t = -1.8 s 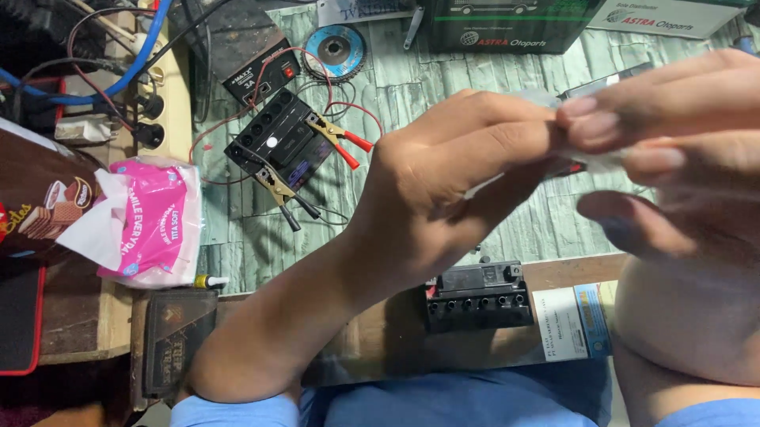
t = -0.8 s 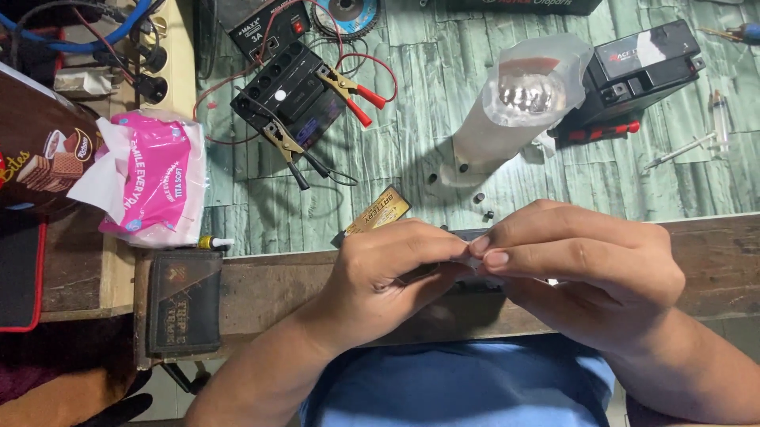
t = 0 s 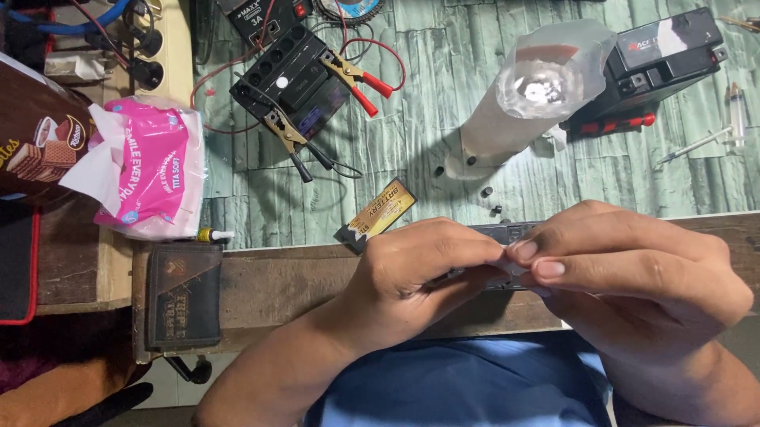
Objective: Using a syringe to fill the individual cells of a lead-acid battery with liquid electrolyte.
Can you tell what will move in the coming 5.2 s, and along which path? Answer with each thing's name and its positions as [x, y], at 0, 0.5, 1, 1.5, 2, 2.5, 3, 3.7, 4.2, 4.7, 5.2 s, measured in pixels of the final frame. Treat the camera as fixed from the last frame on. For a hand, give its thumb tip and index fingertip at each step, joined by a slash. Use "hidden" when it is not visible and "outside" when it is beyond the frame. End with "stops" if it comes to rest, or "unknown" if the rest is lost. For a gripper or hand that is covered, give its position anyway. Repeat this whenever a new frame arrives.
left hand: [495, 279]/[502, 257] [496, 275]/[500, 255] [490, 280]/[500, 259] [487, 267]/[502, 247] [479, 270]/[493, 256] [478, 271]/[491, 257] [481, 274]/[492, 254] [477, 269]/[499, 252] [480, 271]/[500, 252] stops
right hand: [523, 286]/[542, 269] [530, 283]/[543, 269] [524, 289]/[544, 277] [521, 279]/[526, 263] [514, 288]/[519, 269] [528, 290]/[529, 265] [543, 291]/[538, 267] [545, 279]/[558, 273] [552, 276]/[575, 272] [547, 273]/[585, 270] [550, 263]/[593, 273]

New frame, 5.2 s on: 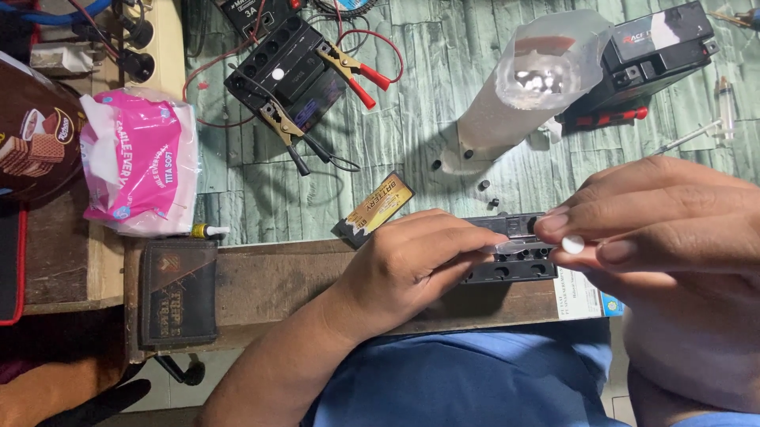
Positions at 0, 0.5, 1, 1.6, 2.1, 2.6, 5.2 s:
thin clear syringe with white plunger: [520, 248] [520, 247] [519, 243] [516, 232] [654, 144] [719, 9] hidden
left hand: [485, 258]/[502, 238] [485, 257]/[502, 237] [486, 267]/[497, 233] [481, 256]/[488, 229] [434, 218]/[457, 198] [429, 214]/[459, 194] [414, 214]/[450, 207]
right hand: [554, 249]/[598, 258] [578, 241]/[628, 254] [563, 230]/[588, 230] [510, 262]/[598, 175] [690, 136]/[709, 87] outside unknown

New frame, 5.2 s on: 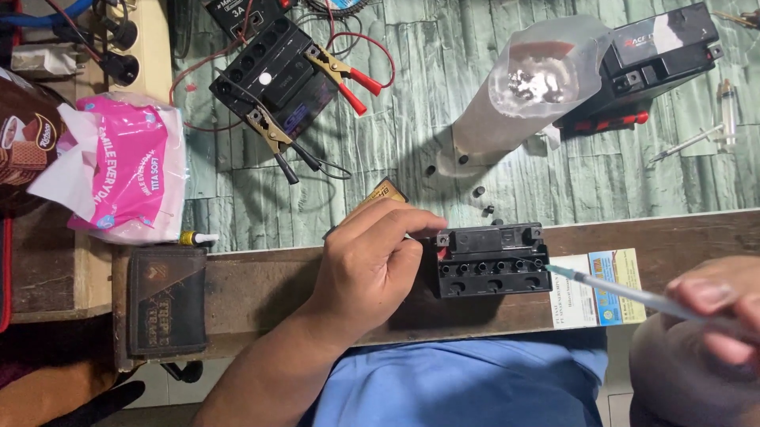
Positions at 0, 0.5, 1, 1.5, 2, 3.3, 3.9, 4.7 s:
thin clear syringe with white plunger: hidden [533, 361] [538, 336] [543, 313] [521, 278] [550, 271] [551, 271] [561, 270]
left hand: [401, 230]/[437, 225] [445, 305]/[457, 295] [440, 285]/[445, 282] [437, 252]/[454, 240] [499, 283]/[508, 258] [527, 282]/[549, 270] [526, 280]/[545, 271] [525, 278]/[541, 272]

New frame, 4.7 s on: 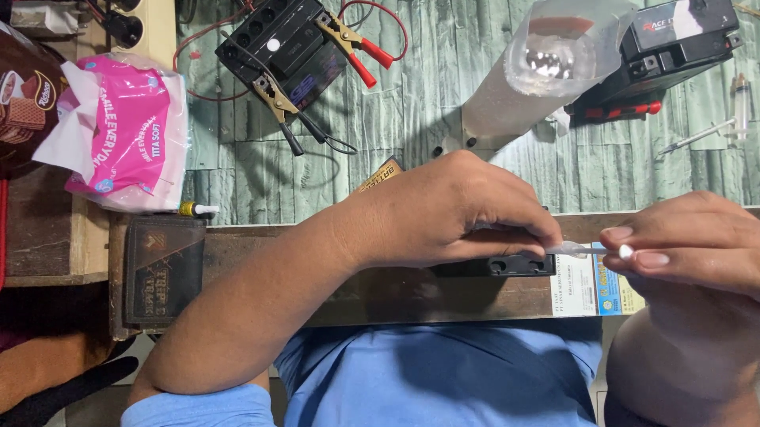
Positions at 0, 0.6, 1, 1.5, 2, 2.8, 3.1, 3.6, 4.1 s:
thin clear syringe with white plunger: [575, 249] [576, 250] [577, 251] [578, 253] [581, 254] [586, 254] stops
right hand: [614, 266]/[634, 272] [627, 261]/[670, 267] [636, 265]/[685, 270] [639, 263]/[692, 271] [647, 260]/[700, 279] [687, 257]/[683, 250] [682, 261]/[687, 254] [742, 259]/[675, 251] [725, 272]/[701, 261]

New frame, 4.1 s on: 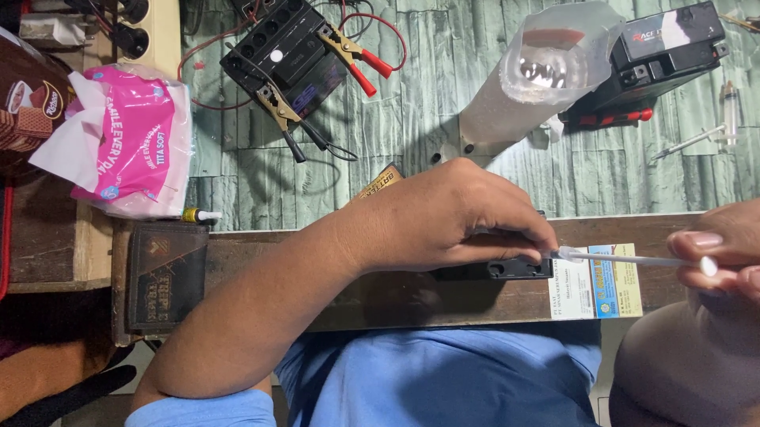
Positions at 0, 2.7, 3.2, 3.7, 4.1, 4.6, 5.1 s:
thin clear syringe with white plunger: [588, 256] outside outside outside outside outside outside
left hand: [538, 260]/[554, 252] [698, 156]/[693, 185] outside outside outside outside outside

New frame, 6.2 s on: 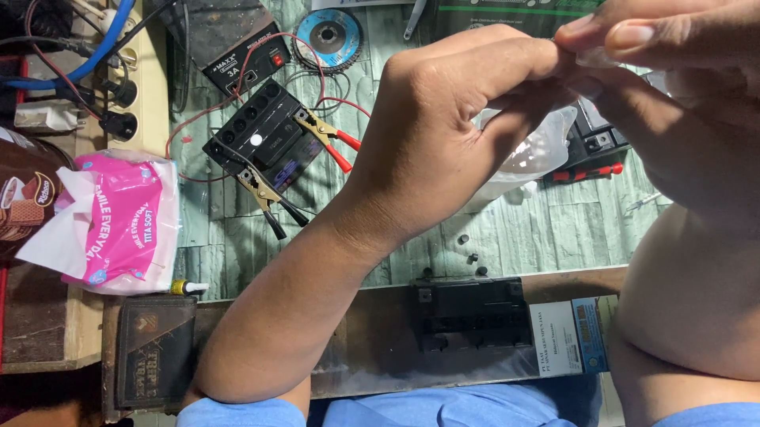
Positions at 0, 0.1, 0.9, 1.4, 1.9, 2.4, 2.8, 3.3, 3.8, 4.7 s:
thin clear syringe with white plunger: [591, 57] [591, 57] [729, 331] [624, 347] [593, 339] [565, 338] [568, 341] [569, 339] [576, 335] [579, 337]
left hand: [569, 90]/[562, 84] [568, 91]/[566, 79] [618, 265]/[654, 231] [580, 372]/[569, 372] [583, 361]/[548, 342] [538, 341]/[552, 342] [550, 354]/[562, 347] [549, 342]/[553, 342] [549, 340]/[555, 340] [544, 338]/[549, 342]

